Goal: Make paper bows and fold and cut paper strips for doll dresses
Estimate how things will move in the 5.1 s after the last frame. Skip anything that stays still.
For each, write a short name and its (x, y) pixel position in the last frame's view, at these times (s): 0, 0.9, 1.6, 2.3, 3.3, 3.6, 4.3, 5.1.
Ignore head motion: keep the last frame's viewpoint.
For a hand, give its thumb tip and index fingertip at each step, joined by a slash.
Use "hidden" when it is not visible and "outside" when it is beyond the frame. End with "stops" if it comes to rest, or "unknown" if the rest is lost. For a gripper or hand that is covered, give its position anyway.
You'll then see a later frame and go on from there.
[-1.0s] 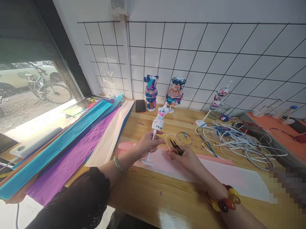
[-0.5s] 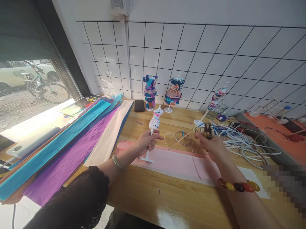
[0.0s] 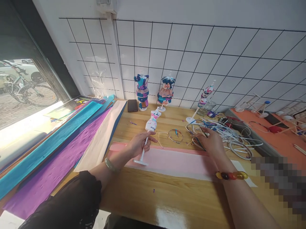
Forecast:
white mini dress form on a stand: (150, 128) (154, 131) (155, 134) (151, 133) (154, 134) (158, 137) (160, 140) (160, 141)
black and yellow pliers: (206, 135) (171, 149) (167, 152) (172, 145) (176, 139) (177, 139) (180, 140) (180, 140)
thin gold wire loop: (163, 139) (156, 142) (155, 144) (161, 140) (159, 144) (161, 144) (162, 145) hidden
left hand: (151, 132)/(156, 133) (156, 137)/(161, 136) (157, 139)/(162, 142) (151, 131)/(154, 138) (158, 143)/(156, 127) (162, 149)/(158, 129) (164, 152)/(161, 132) (163, 151)/(162, 134)
right hand: (198, 132)/(201, 129) (159, 148)/(166, 158) (156, 153)/(163, 160) (165, 144)/(166, 150) (178, 140)/(177, 134) (167, 145)/(165, 143) (166, 145)/(164, 145) (166, 145)/(164, 149)

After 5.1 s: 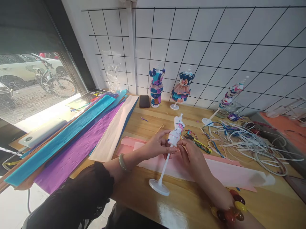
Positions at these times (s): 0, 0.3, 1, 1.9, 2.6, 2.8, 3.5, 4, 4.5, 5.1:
white mini dress form on a stand: (173, 141) (173, 141) (173, 141) (173, 140) (173, 141) (173, 141) (172, 140) (173, 138) (174, 137) (174, 134)
left hand: (178, 152)/(176, 133) (178, 151)/(176, 133) (178, 151)/(176, 133) (177, 152)/(177, 133) (175, 149)/(178, 135) (176, 150)/(180, 138) (173, 145)/(176, 140) (176, 149)/(174, 126) (172, 144)/(171, 125) (172, 142)/(167, 122)
right hand: (180, 146)/(177, 149) (180, 146)/(178, 148) (180, 146)/(178, 149) (179, 146)/(178, 149) (184, 145)/(180, 143) (180, 147)/(178, 147) (183, 147)/(179, 148) (178, 145)/(176, 151) (183, 146)/(177, 150) (182, 144)/(178, 150)

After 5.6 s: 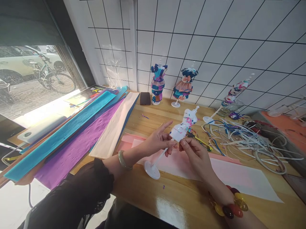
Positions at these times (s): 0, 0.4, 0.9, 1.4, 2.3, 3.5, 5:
white mini dress form on a stand: (177, 135) (177, 136) (177, 134) (177, 135) (176, 130) (169, 127) (169, 127)
left hand: (177, 144)/(172, 121) (176, 143)/(179, 125) (175, 141)/(180, 132) (177, 143)/(181, 129) (174, 137)/(173, 121) (167, 129)/(169, 129) (169, 136)/(172, 136)
right hand: (182, 142)/(181, 148) (184, 143)/(182, 149) (186, 141)/(180, 145) (183, 142)/(180, 149) (186, 141)/(180, 145) (193, 137)/(192, 134) (211, 134)/(213, 132)

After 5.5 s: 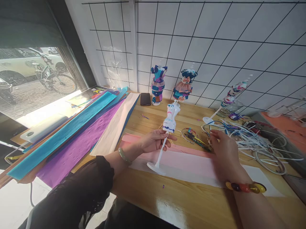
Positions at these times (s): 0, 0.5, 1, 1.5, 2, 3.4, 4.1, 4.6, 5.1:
white mini dress form on a stand: (169, 127) (167, 126) (168, 128) (169, 128) (169, 129) (173, 133) (178, 135) (172, 129) (178, 134)
black and yellow pliers: (198, 140) (196, 137) (182, 138) (182, 139) (181, 139) (200, 137) stops
left hand: (169, 135)/(171, 136) (169, 133)/(172, 134) (170, 135)/(172, 135) (173, 137)/(172, 136) (174, 138)/(175, 138) (175, 142)/(174, 143) (180, 146)/(180, 145) (175, 138)/(175, 138) (179, 145)/(181, 137)
right hand: (211, 135)/(209, 132) (201, 140)/(198, 140) (180, 142)/(177, 136) (179, 142)/(178, 137) (178, 140)/(176, 136) (189, 138)/(188, 135) (182, 140)/(181, 144) (181, 141)/(180, 148) (181, 138)/(179, 141)

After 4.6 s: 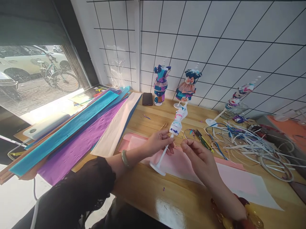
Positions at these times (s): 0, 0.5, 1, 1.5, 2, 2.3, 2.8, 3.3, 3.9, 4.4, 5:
white mini dress form on a stand: (175, 130) (181, 135) (179, 136) (174, 131) (172, 129) (170, 128) (179, 134) (179, 134) (177, 135) (180, 139) (187, 140)
left hand: (177, 140)/(177, 140) (181, 147)/(183, 139) (176, 134)/(176, 148) (174, 132)/(172, 137) (173, 132)/(170, 137) (170, 128)/(168, 145) (178, 138)/(173, 154) (178, 137)/(174, 155) (177, 137)/(173, 156) (178, 138)/(172, 159) (182, 149)/(183, 156)
right hand: (184, 143)/(182, 150) (183, 140)/(181, 143) (180, 142)/(179, 147) (184, 144)/(182, 149) (184, 142)/(180, 145) (186, 140)/(184, 138) (183, 141)/(189, 137) (182, 140)/(188, 138) (182, 140)/(187, 139) (191, 135)/(191, 133) (191, 136)/(191, 134)

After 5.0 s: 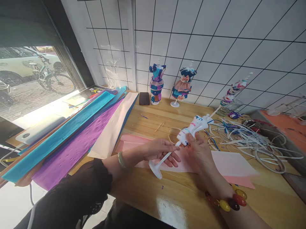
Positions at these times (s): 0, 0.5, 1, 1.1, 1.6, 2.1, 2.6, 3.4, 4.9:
white mini dress form on a stand: (184, 137) (184, 137) (181, 137) (181, 136) (180, 137) (176, 135) (179, 138) (177, 136) (166, 124)
left hand: (179, 147)/(181, 154) (179, 149)/(178, 157) (181, 147)/(178, 151) (181, 147)/(177, 152) (181, 148)/(178, 152) (178, 143)/(178, 149) (180, 147)/(178, 153) (176, 139)/(176, 140) (162, 124)/(167, 129)
right hand: (188, 134)/(188, 132) (187, 134)/(186, 132) (183, 136)/(183, 134) (182, 137)/(183, 134) (181, 137)/(181, 137) (189, 131)/(180, 130) (183, 135)/(181, 133) (193, 132)/(179, 130) (180, 136)/(174, 139)

